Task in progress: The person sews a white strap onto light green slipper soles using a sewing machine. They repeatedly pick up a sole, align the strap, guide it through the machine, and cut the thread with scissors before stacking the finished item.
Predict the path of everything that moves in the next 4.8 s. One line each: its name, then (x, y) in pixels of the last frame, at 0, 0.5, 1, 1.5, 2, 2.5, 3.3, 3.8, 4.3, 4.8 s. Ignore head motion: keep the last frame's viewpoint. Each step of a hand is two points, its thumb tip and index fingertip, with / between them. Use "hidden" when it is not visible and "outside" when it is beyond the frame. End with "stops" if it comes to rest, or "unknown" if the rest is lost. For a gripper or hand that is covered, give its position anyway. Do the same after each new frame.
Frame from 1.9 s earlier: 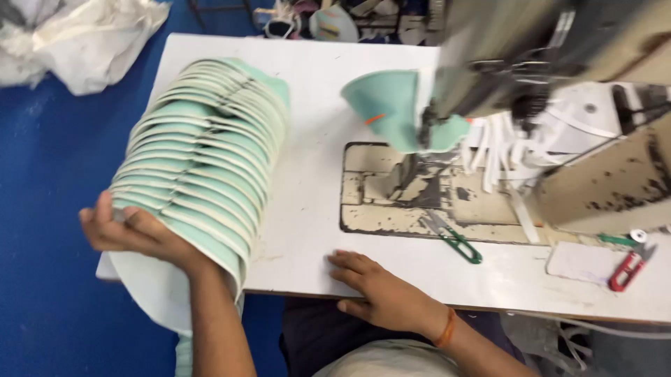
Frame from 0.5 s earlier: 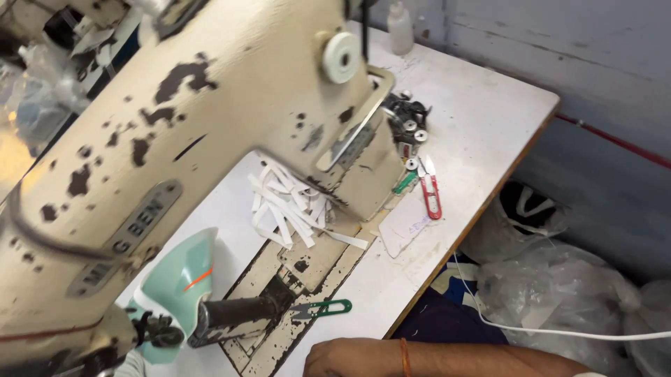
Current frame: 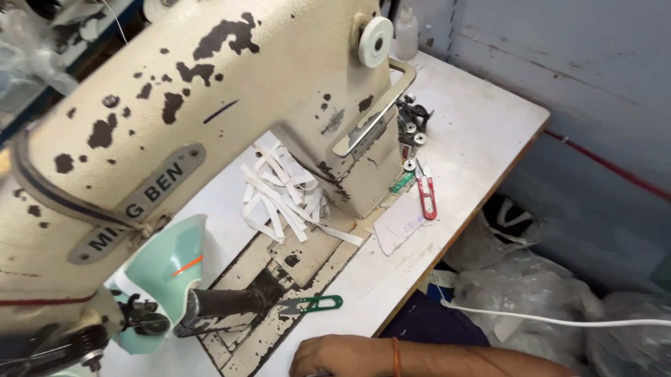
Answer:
light green shoe upper with orange marks: hidden hidden outside outside outside outside outside outside outside (232, 347)
white strap: hidden hidden hidden hidden (269, 222) (352, 376) outside outside outside (238, 346)
right hand: outside outside/(276, 362) (352, 339)/(321, 311) outside (286, 227)/(278, 224) (330, 337)/(335, 327) outside/(287, 356) outside/(280, 364) (269, 368)/(271, 350) (212, 302)/(222, 272)

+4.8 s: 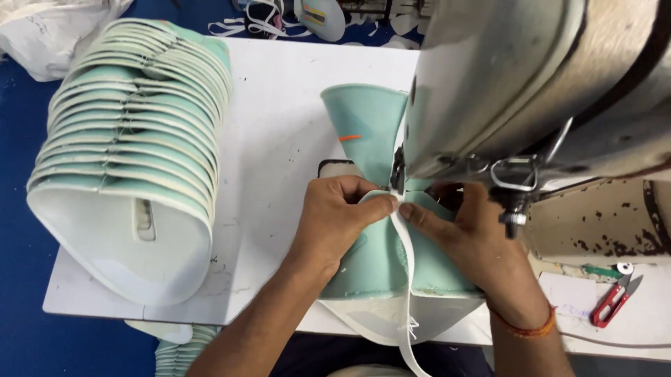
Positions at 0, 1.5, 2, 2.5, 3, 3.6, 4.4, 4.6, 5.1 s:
light green shoe upper with orange marks: (398, 267) (414, 265) (419, 265) (422, 265) (422, 260) (412, 255) (423, 225) (415, 229) (410, 238)
white strap: (407, 272) (403, 264) (410, 262) (405, 266) (397, 288) (385, 283) (406, 274) (409, 286) (398, 229)
left hand: (394, 202)/(390, 202) (398, 212)/(394, 198) (401, 216)/(396, 197) (399, 227)/(381, 188) (381, 257)/(408, 241) (384, 247)/(383, 229) (393, 246)/(391, 224) (395, 250)/(390, 208) (343, 285)/(338, 247)
right hand: (409, 210)/(433, 190) outside (432, 331)/(409, 285) (438, 242)/(422, 223) (435, 246)/(411, 228) (415, 243)/(394, 234) (421, 213)/(405, 200) (427, 205)/(397, 194) (421, 212)/(389, 221)

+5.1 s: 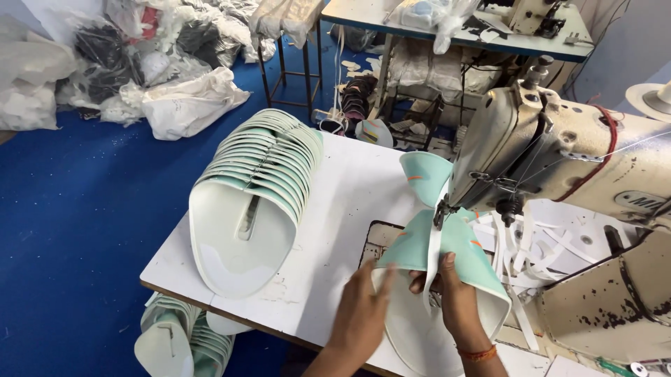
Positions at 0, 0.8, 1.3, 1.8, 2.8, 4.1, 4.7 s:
left hand: (380, 302)/(386, 265) (342, 306)/(340, 298) (341, 305)/(339, 296) (340, 305)/(339, 295) (345, 308)/(344, 299) (344, 310)/(343, 302) (344, 303)/(344, 294)

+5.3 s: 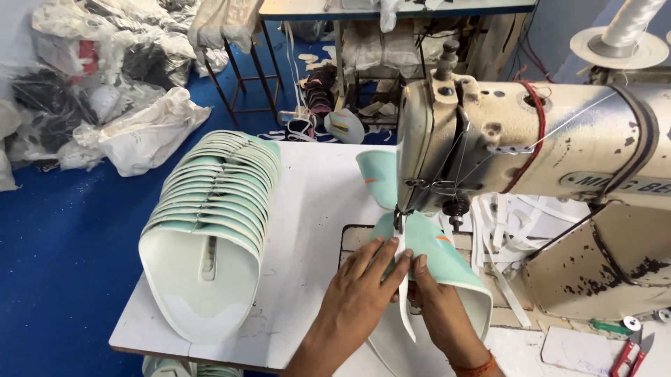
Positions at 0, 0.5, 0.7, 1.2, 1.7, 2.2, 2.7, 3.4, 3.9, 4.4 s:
light green shoe upper with orange marks: (428, 267) (428, 267) (424, 267) (425, 263) (427, 262) (432, 260) (434, 262) (421, 235) (426, 256) (417, 249)
white strap: (403, 283) (410, 288) (397, 289) (404, 293) (406, 291) (408, 290) (403, 288) (411, 219) (422, 228) (432, 229)
left hand: (388, 286)/(405, 253) (397, 280)/(408, 250) (388, 268)/(397, 239) (398, 266)/(401, 249) (394, 267)/(400, 251) (399, 265)/(403, 248) (386, 274)/(401, 246) (394, 230)/(397, 237) (397, 237)/(399, 238) (396, 237)/(395, 242)
right hand: (421, 255)/(404, 257) (422, 254)/(404, 255) (419, 257)/(403, 270) (422, 256)/(405, 251) (418, 246)/(403, 237) (419, 244)/(402, 237) (422, 253)/(403, 255) (473, 222)/(485, 212) (423, 263)/(437, 218) (406, 273)/(415, 220)

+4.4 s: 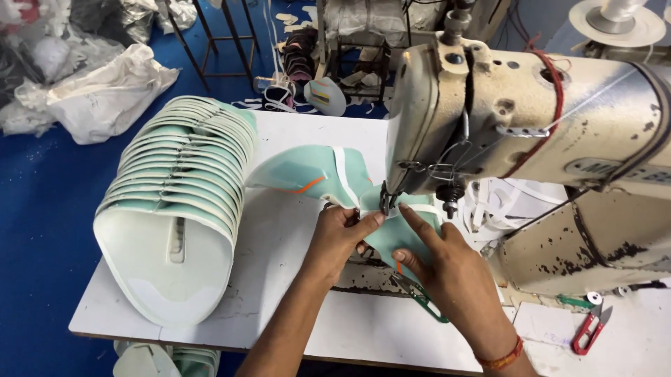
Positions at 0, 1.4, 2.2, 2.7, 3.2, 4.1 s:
light green shoe upper with orange marks: (315, 175) (315, 175) (295, 289) (251, 158) (303, 92) hidden
light green shoe upper with orange marks: (404, 230) (406, 208) (406, 208) (406, 208) (406, 211) (371, 199)
white strap: (419, 209) (381, 220) (381, 220) (381, 220) (382, 224) (379, 218)
green thread snips: (421, 297) (421, 297) (382, 254) (394, 288) (392, 295) (398, 299)
left hand: (380, 217)/(380, 222) (398, 273)/(398, 253) (367, 260)/(362, 256) (185, 171)/(171, 168) (379, 217)/(382, 229) (375, 222)/(379, 240)
right hand: (392, 256)/(402, 200) (436, 263)/(452, 248) (387, 262)/(389, 282) (393, 295)/(401, 300) (403, 299)/(407, 286) (434, 278)/(391, 225)

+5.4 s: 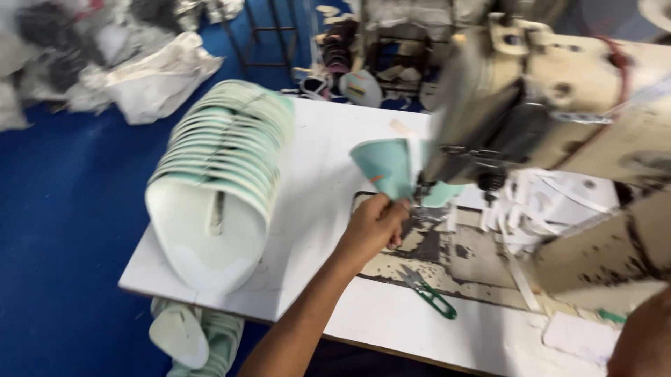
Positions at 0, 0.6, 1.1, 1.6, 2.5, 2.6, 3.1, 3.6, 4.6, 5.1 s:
light green shoe upper with orange marks: (207, 237) (207, 237) (210, 243) (390, 291) (400, 342) (393, 342) (424, 319) (443, 327) (424, 362) (435, 363)
white strap: hidden hidden hidden hidden (446, 204) (446, 199) (528, 218) (531, 354) (444, 358) (444, 360)
left hand: (401, 208)/(397, 218) (263, 274)/(229, 229) (265, 274)/(210, 258) (388, 360)/(381, 333) (370, 328)/(374, 315) (370, 332)/(375, 316) (396, 288)/(397, 276) (414, 294)/(412, 281) (436, 307)/(426, 309) (439, 327)/(435, 319)

